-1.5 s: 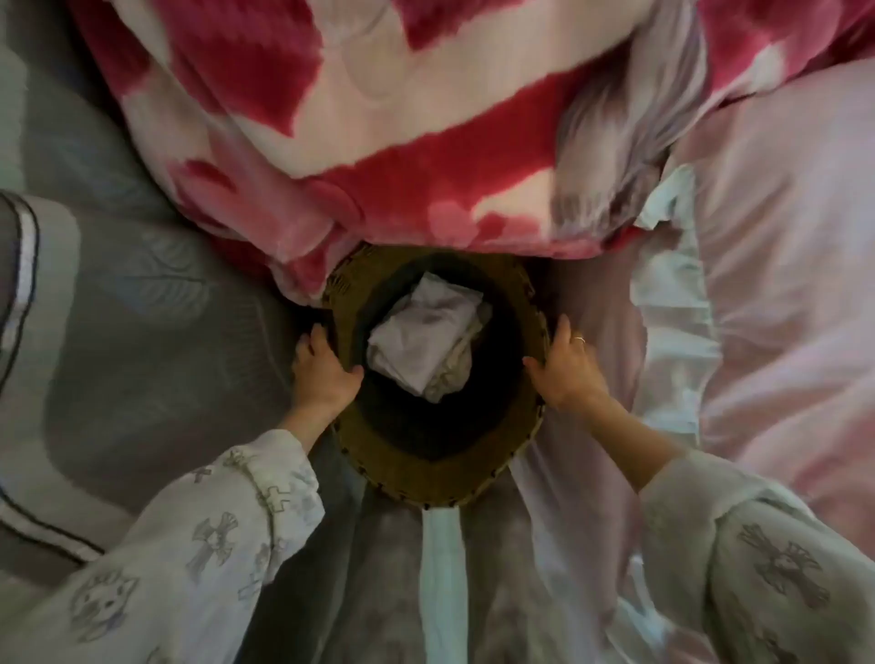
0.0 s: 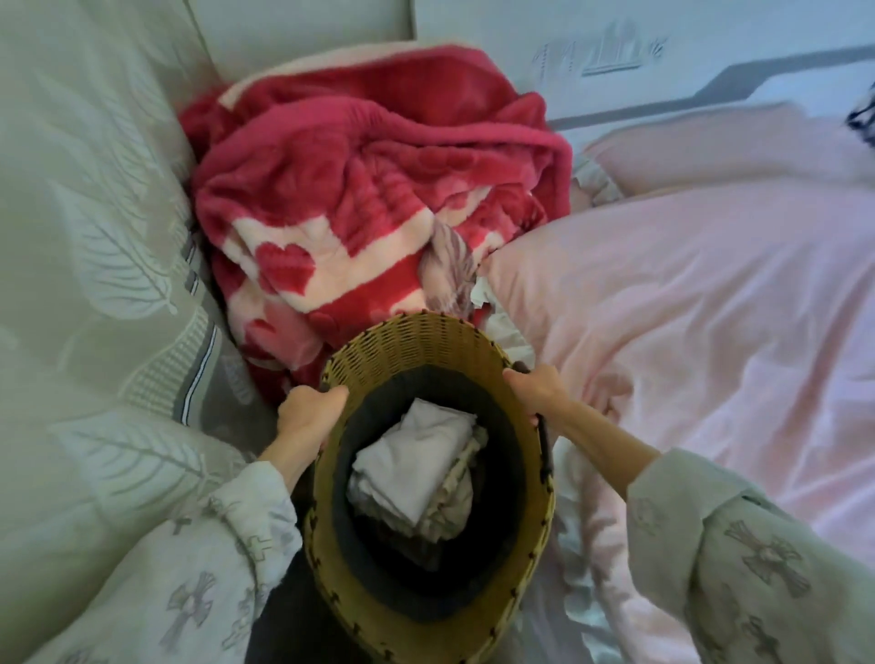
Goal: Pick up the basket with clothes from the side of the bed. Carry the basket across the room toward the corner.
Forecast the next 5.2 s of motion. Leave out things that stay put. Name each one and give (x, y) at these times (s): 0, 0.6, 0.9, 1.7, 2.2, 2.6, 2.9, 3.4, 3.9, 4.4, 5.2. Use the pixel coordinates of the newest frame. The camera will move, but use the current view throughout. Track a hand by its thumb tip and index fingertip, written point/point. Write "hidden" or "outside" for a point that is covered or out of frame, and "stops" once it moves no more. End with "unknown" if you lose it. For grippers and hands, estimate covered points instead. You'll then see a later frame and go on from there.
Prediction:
woven basket with clothes: (429, 490) (668, 484) outside hidden hidden hidden hidden hidden hidden hidden hidden
left hand: (341, 389)/(326, 406) outside/(533, 63) unknown
right hand: (507, 373)/(514, 397) outside unknown

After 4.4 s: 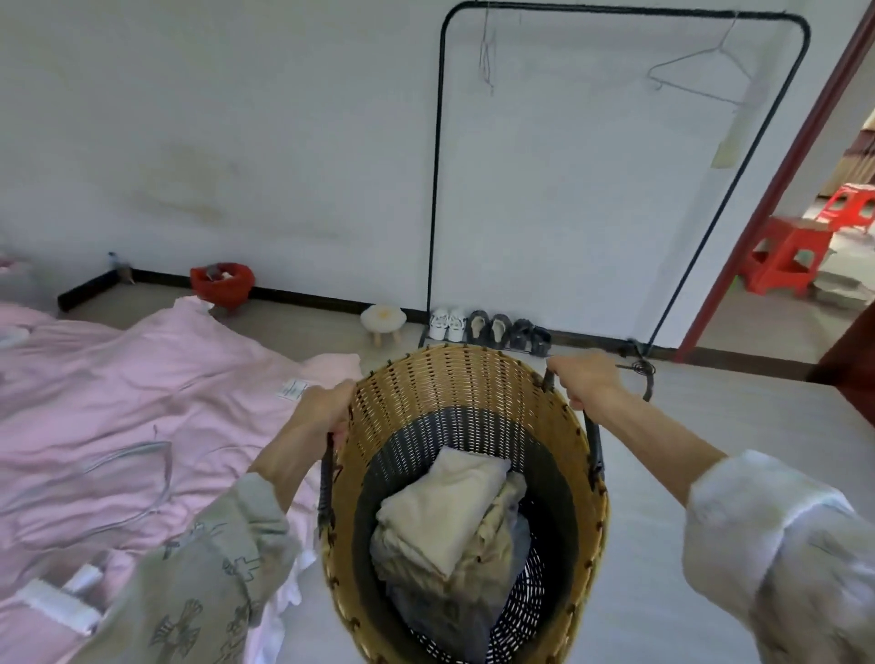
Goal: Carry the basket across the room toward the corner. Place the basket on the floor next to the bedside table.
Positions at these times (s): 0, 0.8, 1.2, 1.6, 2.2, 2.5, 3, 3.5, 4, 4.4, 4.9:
woven basket with clothes: (463, 513) (418, 281) (383, 241) (321, 225) (234, 213) (194, 207) (126, 197) (88, 191) (67, 194) (64, 203) (71, 223)
left hand: (353, 393)/(346, 399) (360, 248)/(359, 247) (327, 229)/(330, 228) (267, 215)/(273, 213) (180, 208)/(185, 205) (141, 206)/(145, 201) (77, 199)/(77, 193) (39, 192)/(40, 187) (26, 201)/(27, 197) (30, 212)/(32, 208) (45, 235)/(44, 231)
right hand: (551, 365)/(558, 374) (449, 227)/(453, 225) (391, 201)/(395, 194) (326, 194)/(330, 186) (227, 185)/(231, 183) (185, 184)/(190, 180) (134, 180)/(137, 177) (93, 176)/(98, 174) (81, 180)/(84, 180) (85, 195)/(83, 190) (94, 215)/(91, 210)

